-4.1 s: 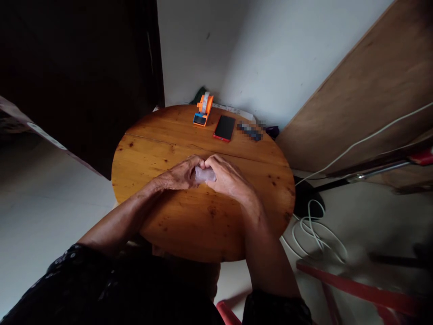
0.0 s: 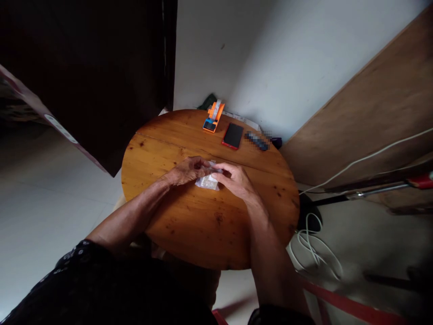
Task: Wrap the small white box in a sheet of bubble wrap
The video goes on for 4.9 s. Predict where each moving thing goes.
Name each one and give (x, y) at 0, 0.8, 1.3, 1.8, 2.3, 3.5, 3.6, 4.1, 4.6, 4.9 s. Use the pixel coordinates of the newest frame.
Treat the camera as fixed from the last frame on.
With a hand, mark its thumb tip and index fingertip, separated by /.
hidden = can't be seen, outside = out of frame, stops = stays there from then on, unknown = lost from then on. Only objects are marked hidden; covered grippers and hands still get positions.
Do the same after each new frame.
left hand: (212, 172)/(209, 168) (213, 170)/(209, 156) (212, 176)/(212, 156) (212, 173)/(210, 154) (212, 171)/(210, 154) (207, 166)/(210, 157) (206, 165)/(208, 155) (204, 166)/(204, 160) (205, 168)/(206, 160) (204, 164)/(204, 158)
right hand: (212, 174)/(209, 168) (213, 170)/(215, 154) (214, 162)/(218, 153) (217, 163)/(218, 154) (217, 166)/(214, 165) (217, 171)/(213, 173) (223, 167)/(221, 168) (215, 177)/(216, 160) (211, 178)/(210, 160) (214, 175)/(212, 162)

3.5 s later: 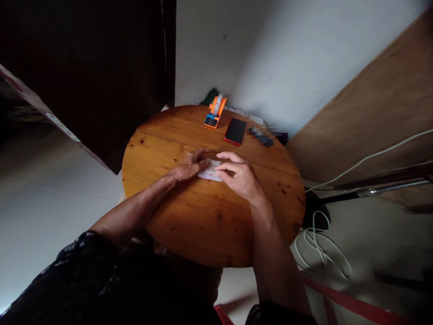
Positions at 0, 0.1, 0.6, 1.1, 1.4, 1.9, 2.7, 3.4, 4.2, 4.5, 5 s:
sheet of bubble wrap: (211, 171) (211, 170) (211, 170) (210, 169) (211, 170) (210, 171) (211, 171) (216, 174) (210, 181) (212, 176) (210, 179)
left hand: (208, 163)/(211, 153) (207, 161)/(209, 152) (205, 163)/(205, 157) (206, 165)/(208, 157) (205, 160)/(205, 155) (206, 165)/(208, 159) (204, 162)/(205, 158) (217, 187)/(222, 166) (210, 166)/(206, 171) (212, 164)/(206, 166) (216, 163)/(207, 163)
right hand: (218, 167)/(214, 170) (224, 163)/(222, 164) (217, 174)/(217, 156) (212, 175)/(211, 156) (215, 172)/(213, 158) (214, 172)/(210, 169) (215, 168)/(213, 165) (235, 152)/(231, 155) (237, 155)/(235, 148) (224, 157)/(231, 145) (211, 163)/(216, 163)

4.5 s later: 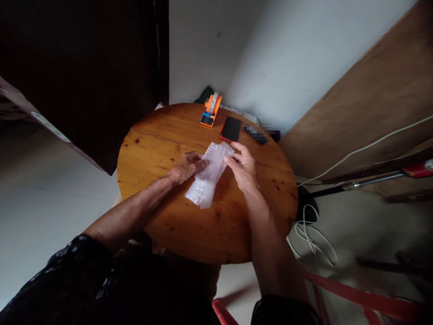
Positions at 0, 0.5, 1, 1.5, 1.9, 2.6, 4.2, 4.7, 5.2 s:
sheet of bubble wrap: (210, 174) (208, 177) (217, 163) (218, 162) (216, 162) (213, 173) (206, 167) (214, 171) (213, 170)
small white box: hidden hidden (211, 174) (206, 174) (212, 169) (213, 172) (262, 164) stops
left hand: (210, 162)/(205, 165) (214, 162)/(205, 162) (200, 148)/(195, 148) (198, 156)/(195, 161) (192, 153)/(194, 145) (206, 174)/(207, 168) (217, 207)/(223, 180) (207, 182)/(210, 174) (216, 188)/(220, 169)
right hand: (222, 156)/(228, 143) (209, 162)/(214, 162) (230, 153)/(231, 159) (236, 152)/(236, 157) (238, 153)/(239, 147) (218, 179)/(226, 185) (210, 167)/(210, 166) (224, 172)/(226, 167) (225, 174)/(225, 170)

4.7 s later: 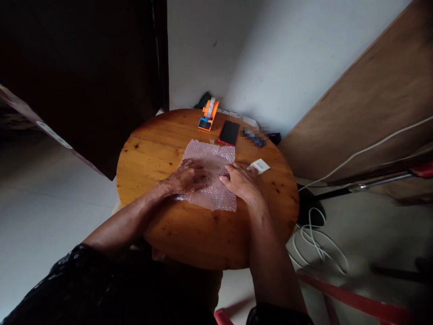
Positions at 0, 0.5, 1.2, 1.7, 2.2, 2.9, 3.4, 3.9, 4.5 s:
sheet of bubble wrap: (210, 174) (208, 173) (197, 177) (197, 177) (197, 177) (197, 177) (197, 177) (202, 173) (211, 178)
small white box: (260, 166) (260, 166) (253, 158) (212, 163) (209, 169) stops
left hand: (205, 186)/(208, 178) (213, 191)/(218, 172) (218, 214)/(225, 185) (219, 213)/(226, 185) (196, 172)/(195, 174) (193, 173)/(194, 173) (193, 172)/(194, 173) (192, 170)/(197, 169) (188, 195)/(197, 185)
right hand: (222, 175)/(224, 171) (223, 177)/(224, 173) (248, 161)/(255, 151) (209, 163)/(209, 159) (207, 173)/(210, 159) (208, 179)/(208, 168) stops

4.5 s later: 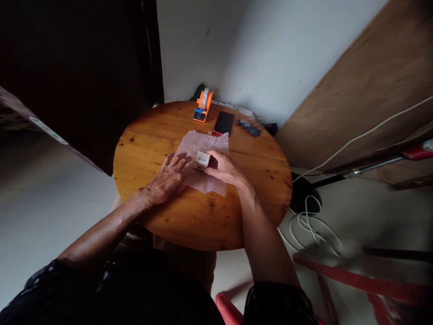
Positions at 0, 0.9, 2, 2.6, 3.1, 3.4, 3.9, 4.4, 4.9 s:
sheet of bubble wrap: (202, 162) (205, 151) (203, 143) (200, 145) (200, 146) (204, 144) (206, 143) (215, 142) (214, 148)
left hand: (185, 184)/(194, 174) (196, 156)/(196, 152) (197, 155)/(198, 150) (181, 155)/(181, 153) (182, 158)/(178, 159) (185, 157)/(180, 150) (187, 154)/(185, 154) (198, 159)/(205, 156) (205, 163)/(206, 161)
right hand: (205, 170)/(201, 158) (217, 151)/(213, 147) (201, 163)/(197, 160) (196, 164)/(193, 155) (196, 163)/(194, 155) (196, 163)/(195, 156) (196, 162)/(195, 157) (201, 163)/(200, 149) (225, 152)/(227, 144)

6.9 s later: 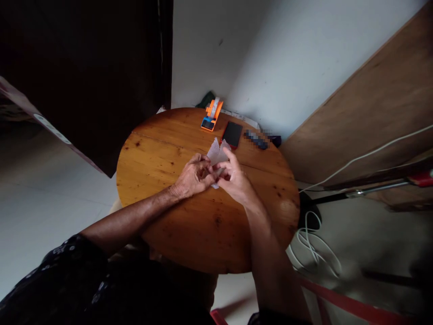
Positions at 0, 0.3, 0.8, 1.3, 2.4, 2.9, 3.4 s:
left hand: (216, 175)/(213, 175) (211, 175)/(209, 176) (210, 176)/(214, 159) (210, 177)/(218, 159) (212, 179)/(222, 171) (211, 179)/(220, 172) (212, 178)/(217, 171)
right hand: (213, 177)/(221, 145) (216, 181)/(217, 147) (217, 180)/(217, 149) (223, 170)/(223, 146) (217, 154)/(220, 151) (220, 151)/(220, 149) (220, 156)/(223, 154)

